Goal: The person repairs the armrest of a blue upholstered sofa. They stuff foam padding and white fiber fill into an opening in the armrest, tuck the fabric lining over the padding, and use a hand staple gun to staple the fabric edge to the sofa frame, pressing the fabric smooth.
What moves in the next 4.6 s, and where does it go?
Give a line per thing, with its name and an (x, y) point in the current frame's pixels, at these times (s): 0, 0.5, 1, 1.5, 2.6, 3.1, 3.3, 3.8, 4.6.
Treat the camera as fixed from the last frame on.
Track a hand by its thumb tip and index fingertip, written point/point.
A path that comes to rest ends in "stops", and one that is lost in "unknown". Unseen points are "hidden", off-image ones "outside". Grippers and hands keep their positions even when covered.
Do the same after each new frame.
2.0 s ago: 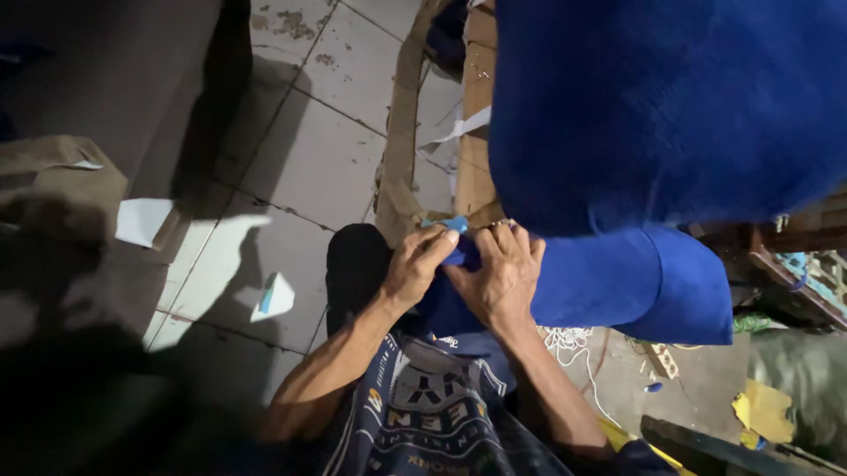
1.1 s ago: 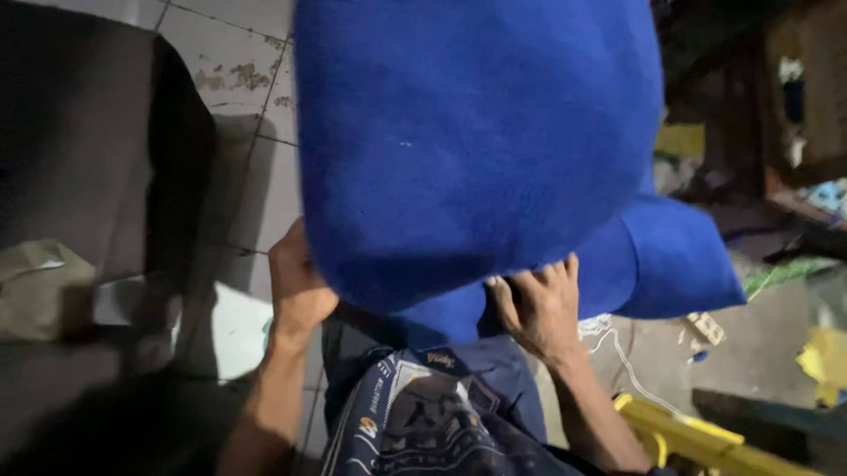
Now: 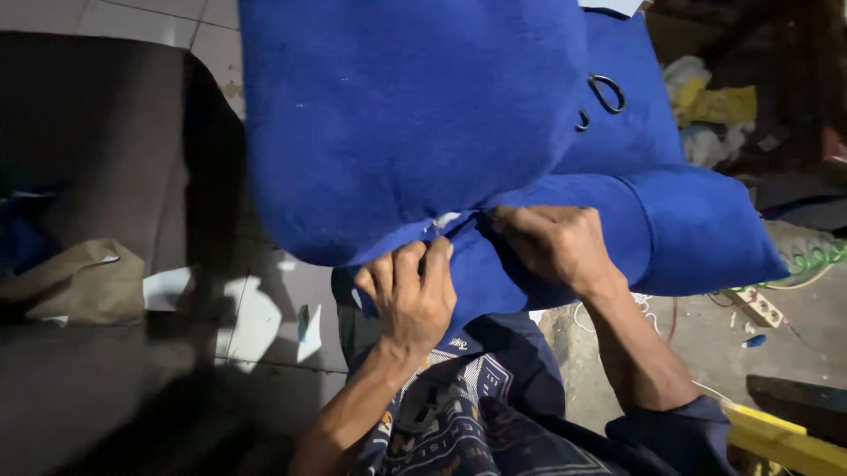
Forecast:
blue fabric armrest cover: (562, 245) (559, 242) (560, 245) (556, 242) (577, 247) stops
left hand: (445, 246)/(443, 239) (412, 233)/(402, 231) (407, 230)/(377, 228) (384, 236)/(347, 268) (401, 255)/(379, 256) (444, 242)/(389, 222) (460, 227)/(414, 206) (442, 213)/(402, 206) (436, 219)/(405, 213)
right hand: (513, 232)/(503, 218) (463, 226)/(458, 216) (410, 297)/(412, 254) (484, 334)/(484, 311) (473, 229)/(474, 229) (476, 225)/(481, 223) (469, 224)/(482, 224) (502, 308)/(508, 295) (484, 323)/(482, 309)

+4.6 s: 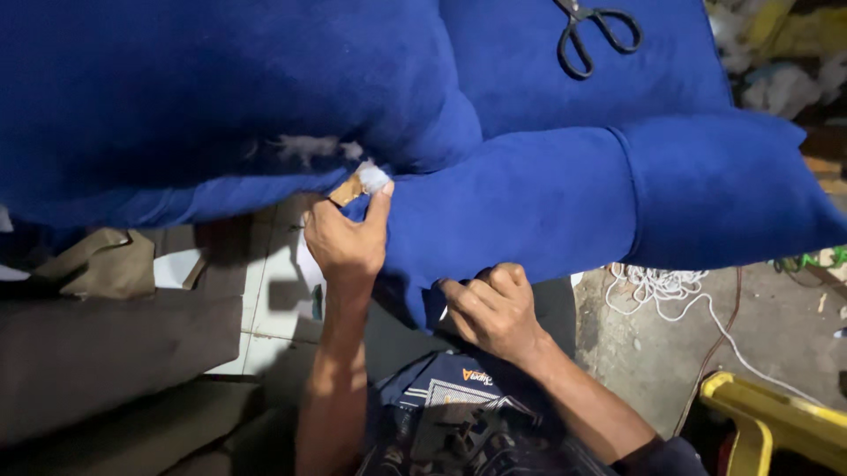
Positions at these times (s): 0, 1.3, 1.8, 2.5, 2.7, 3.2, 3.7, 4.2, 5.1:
blue fabric armrest cover: (556, 205) (583, 185) (672, 198) (697, 175) (686, 164) (672, 170) (689, 156) (713, 190) (681, 177)
light blue foam padding: hidden hidden (483, 236) (535, 230) (531, 225) (522, 234) (522, 247) (520, 239) (515, 223)
left hand: (389, 185)/(352, 181) (425, 194)/(413, 207) (498, 274)/(482, 257) (526, 248)/(510, 209) (519, 229)/(513, 204) (510, 222)/(513, 220) (505, 237)/(515, 223) (489, 251)/(497, 246) (523, 249)/(516, 213)
right hand: (453, 299)/(443, 283) (637, 206)/(646, 163) (703, 240)/(736, 216) (620, 299)/(655, 274) (542, 280)/(554, 232) (534, 259)/(516, 199) (531, 259)/(519, 217) (514, 269)/(512, 248) (526, 265)/(529, 236)

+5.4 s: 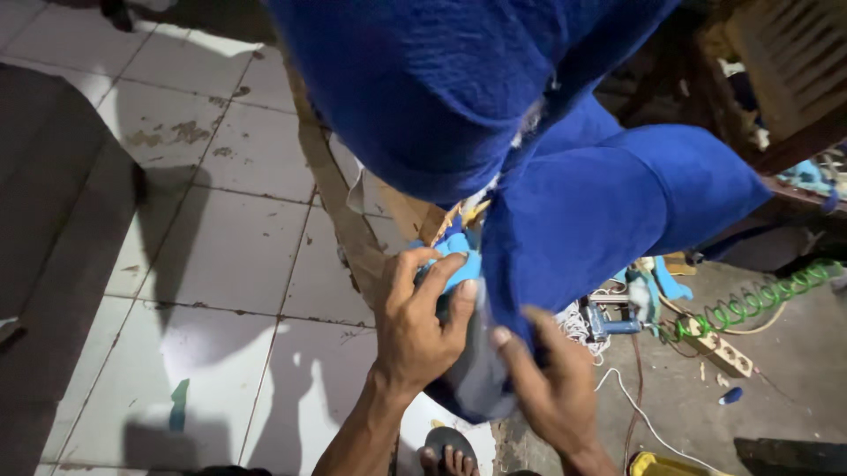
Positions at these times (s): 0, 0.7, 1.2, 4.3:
blue fabric armrest cover: (589, 212) (561, 229) (531, 242) (570, 242)
left hand: (464, 288)/(455, 261) (322, 308)/(358, 287) (272, 281)/(299, 324) (472, 282)/(463, 262)
right hand: (491, 325)/(499, 298) (450, 297)/(448, 262) (486, 270)/(495, 218) unknown

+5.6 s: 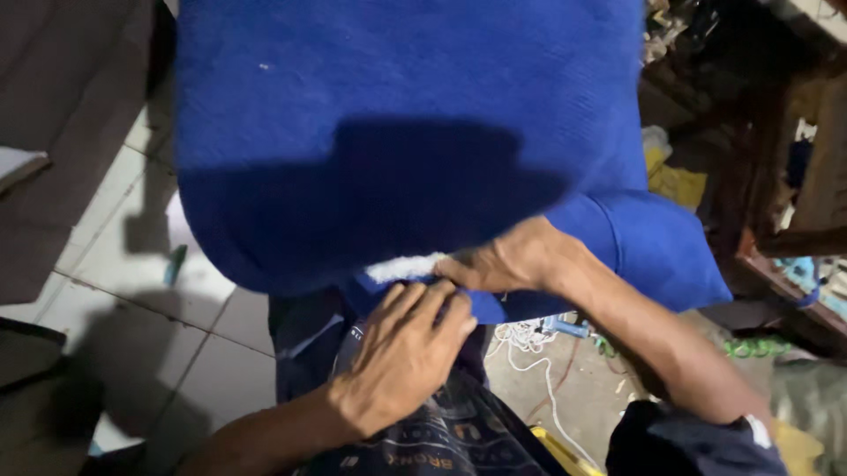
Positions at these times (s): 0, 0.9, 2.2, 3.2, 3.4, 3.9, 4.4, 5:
wad of white fiber fill: (408, 267) (535, 231) (428, 239) (447, 241) (459, 230) (446, 238) (446, 238) hidden
light blue foam padding: hidden (464, 260) (466, 256) hidden hidden (410, 248) hidden hidden
left hand: (469, 325)/(460, 307) (484, 263)/(470, 244) (469, 261)/(462, 255) (454, 271)/(449, 233) (455, 289)/(456, 279) (425, 292)/(425, 252) (392, 273)/(400, 262) (404, 347)/(403, 313)
right hand: (452, 270)/(459, 254) (519, 236)/(524, 211) (468, 306)/(457, 239) (485, 266)/(463, 231) (488, 265)/(478, 240) (469, 244)/(479, 230) (477, 251)/(478, 228) (486, 234)/(488, 222)

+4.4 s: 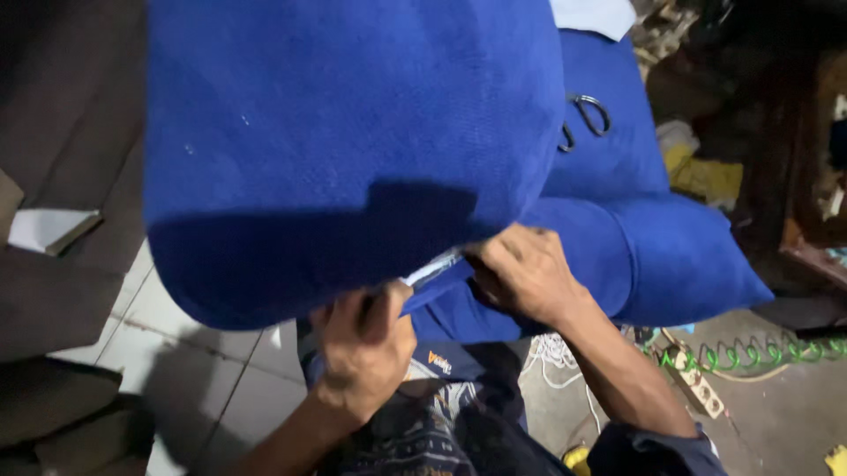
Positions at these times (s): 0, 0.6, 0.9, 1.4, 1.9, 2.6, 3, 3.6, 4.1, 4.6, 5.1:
black-handled scissors: (578, 112) hidden hidden hidden hidden (659, 136) (413, 423) (397, 365) (393, 336) (526, 403) (537, 433)
blue fabric armrest cover: (576, 264) (586, 263) (588, 271) (609, 283) (545, 272) (504, 277) (516, 285) (524, 279) (518, 278) (542, 270) (548, 268)
left hand: (394, 299)/(400, 289) (416, 372)/(413, 338) (372, 316)/(374, 280) (357, 301)/(354, 273) (313, 277)/(302, 259) (335, 292)/(337, 274) (340, 315)/(350, 304) (362, 334)/(370, 320) (334, 315)/(344, 307) (282, 245)/(277, 234) (360, 254)/(359, 237)
right hand: (479, 270)/(476, 248) (488, 253)/(488, 241) (462, 308)/(492, 280) (455, 323)/(456, 307) (553, 106)/(563, 97) (641, 195)/(658, 148) (468, 471)/(433, 394) (433, 397)/(423, 319) (401, 341)/(413, 299) (524, 419)/(535, 381) (577, 340)/(582, 335)

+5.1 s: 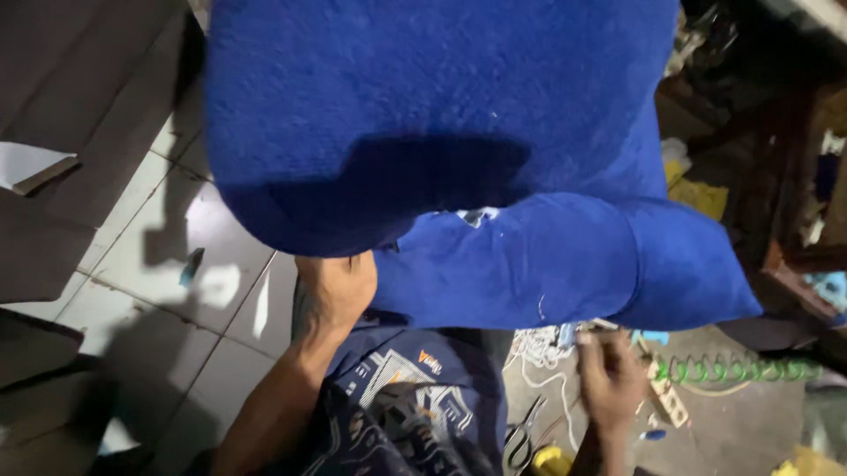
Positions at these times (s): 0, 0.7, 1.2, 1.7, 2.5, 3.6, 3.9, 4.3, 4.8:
blue fabric armrest cover: (562, 262) (572, 270) (571, 263) (579, 257) (571, 267) (577, 263) (578, 260) (575, 260) (564, 269)
left hand: (368, 230)/(369, 212) (378, 265)/(372, 267) (337, 243)/(333, 229) (363, 259)/(356, 253) (462, 292)/(409, 268) (330, 205)/(319, 163) (282, 242)/(266, 205) (306, 244)/(296, 212) (280, 271)/(272, 245)
right hand: (573, 339)/(577, 335) (497, 244)/(500, 236) (467, 249)/(493, 244) (440, 292)/(466, 248) (462, 285)/(468, 234) (429, 284)/(454, 245) (443, 290)/(510, 238) (428, 285)/(493, 233) (373, 302)/(400, 269)

